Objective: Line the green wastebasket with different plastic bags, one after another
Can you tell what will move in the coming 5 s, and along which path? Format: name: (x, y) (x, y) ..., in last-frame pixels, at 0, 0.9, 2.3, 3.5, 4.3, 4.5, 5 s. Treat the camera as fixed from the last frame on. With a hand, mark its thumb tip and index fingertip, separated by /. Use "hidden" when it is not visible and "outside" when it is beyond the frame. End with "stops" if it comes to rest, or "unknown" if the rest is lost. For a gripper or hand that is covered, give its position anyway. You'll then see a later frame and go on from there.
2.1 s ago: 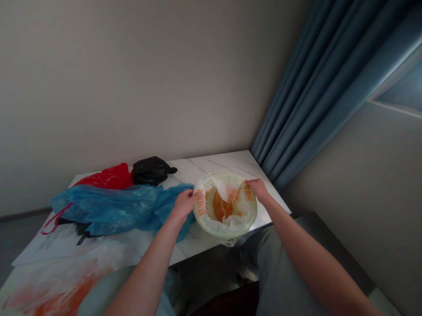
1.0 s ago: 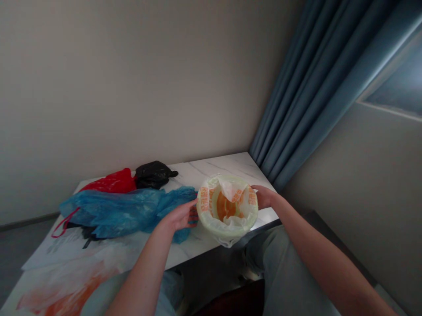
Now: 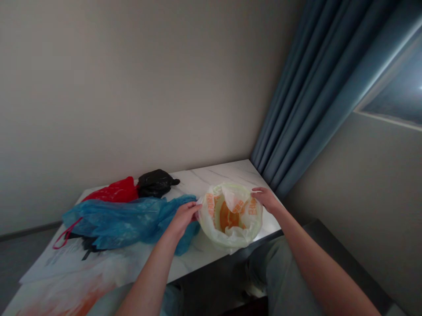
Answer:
left hand: (204, 205)/(203, 208) (201, 209)/(200, 210) (200, 215)/(201, 207) (208, 215)/(210, 211) (205, 215)/(202, 219) (204, 212)/(202, 215) (201, 198)/(194, 191)
right hand: (252, 195)/(251, 192) (256, 190)/(254, 197) (251, 196)/(250, 197) (245, 186)/(244, 190) (248, 192)/(242, 188) (245, 194)/(239, 189) (248, 187)/(246, 188)

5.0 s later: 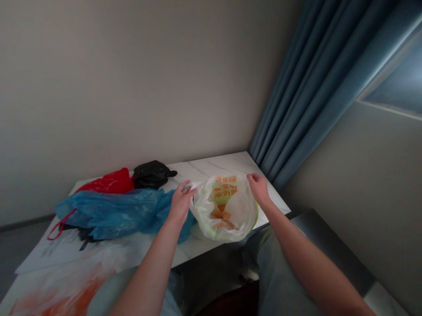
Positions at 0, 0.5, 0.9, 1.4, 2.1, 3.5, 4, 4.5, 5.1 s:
white plastic bag with orange print: (224, 207) (226, 208) (223, 209) (223, 207) (225, 199) (221, 189) (225, 190) (231, 197) (240, 195)
left hand: (199, 188)/(192, 181) (201, 214)/(199, 215) (196, 214)/(196, 217) (200, 207)/(199, 213) (187, 189)/(190, 188) (179, 188)/(168, 179) (192, 193)/(193, 188) (205, 208)/(205, 188) (213, 201)/(216, 196)
right hand: (247, 177)/(245, 178) (241, 174)/(239, 180) (239, 181)/(241, 184) (229, 176)/(230, 179) (245, 193)/(249, 187) (276, 174)/(270, 173) (265, 177)/(258, 179) unknown

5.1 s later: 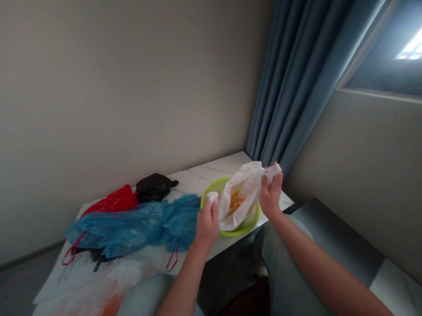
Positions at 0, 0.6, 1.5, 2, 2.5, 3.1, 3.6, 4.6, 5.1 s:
white plastic bag with orange print: (240, 195) (240, 197) (230, 209) (231, 210) (236, 214) (233, 217) (233, 214) (226, 209) (224, 216)
left hand: (215, 204)/(218, 199) (205, 200)/(209, 195) (225, 205)/(227, 205) (225, 205)/(229, 199) (232, 209)/(238, 203) (226, 202)/(225, 196) (226, 201)/(225, 202) (216, 199)/(222, 195) (217, 204)/(220, 205)
right hand: (264, 178)/(271, 167) (270, 172)/(287, 161) (230, 198)/(226, 194) (235, 198)/(224, 195) (229, 190)/(229, 194) (224, 201)/(219, 204) (227, 192)/(229, 197) (230, 201)/(227, 203) (227, 200)/(222, 203)

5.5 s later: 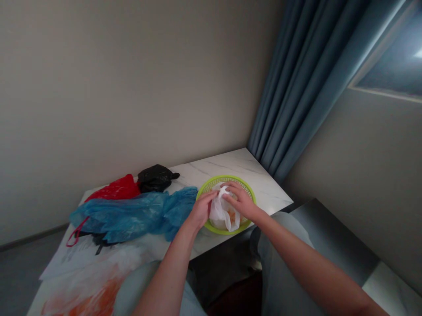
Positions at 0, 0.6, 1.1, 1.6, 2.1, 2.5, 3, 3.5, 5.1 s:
white plastic bag with orange print: (224, 209) (227, 201) (226, 199) (229, 206) (228, 201) (238, 202) outside outside (23, 299)
left hand: (218, 193)/(220, 193) (206, 191)/(203, 190) (209, 188)/(204, 183) (225, 195)/(219, 189) (229, 200)/(229, 192) (231, 184)/(226, 179) outside (30, 295)/(19, 289) (188, 212)/(186, 211)
right hand: (224, 196)/(221, 196) (248, 184)/(248, 193) (248, 180)/(250, 184) (236, 187)/(239, 194) (233, 193)/(234, 194) (250, 183)/(245, 184) (261, 179)/(261, 180) (251, 179)/(252, 180) (252, 179)/(254, 181)

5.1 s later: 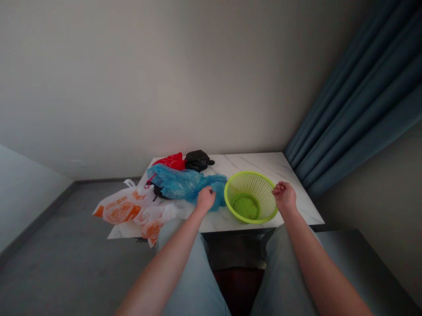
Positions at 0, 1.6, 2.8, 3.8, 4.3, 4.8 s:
blue bag with red drawstring: (206, 189) (190, 233) (215, 268) (270, 189) (258, 198) (241, 202)
left hand: (216, 192)/(214, 191) (229, 246)/(232, 228) (239, 227)/(230, 212) (165, 207)/(168, 182) (211, 212)/(217, 194) (233, 198)/(243, 191)
right hand: (280, 181)/(282, 183) (260, 209)/(263, 205) (237, 253)/(237, 254) (406, 167)/(366, 155) unknown

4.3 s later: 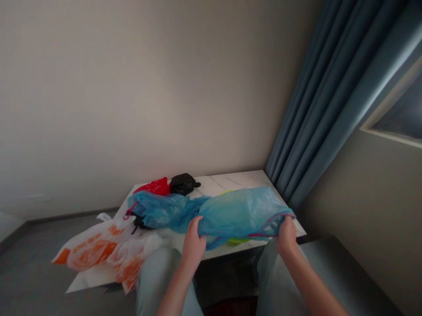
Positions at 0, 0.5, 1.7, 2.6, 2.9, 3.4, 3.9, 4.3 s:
blue bag with red drawstring: (243, 215) (228, 222) (238, 206) (236, 212) (237, 211) (236, 208) (237, 211) (238, 213)
left hand: (199, 235)/(204, 216) (220, 219)/(228, 210) (214, 195)/(213, 199) (214, 206)/(214, 208) (216, 213)/(217, 206) (218, 223)/(219, 218) (214, 226)/(215, 228) (206, 210)/(209, 207)

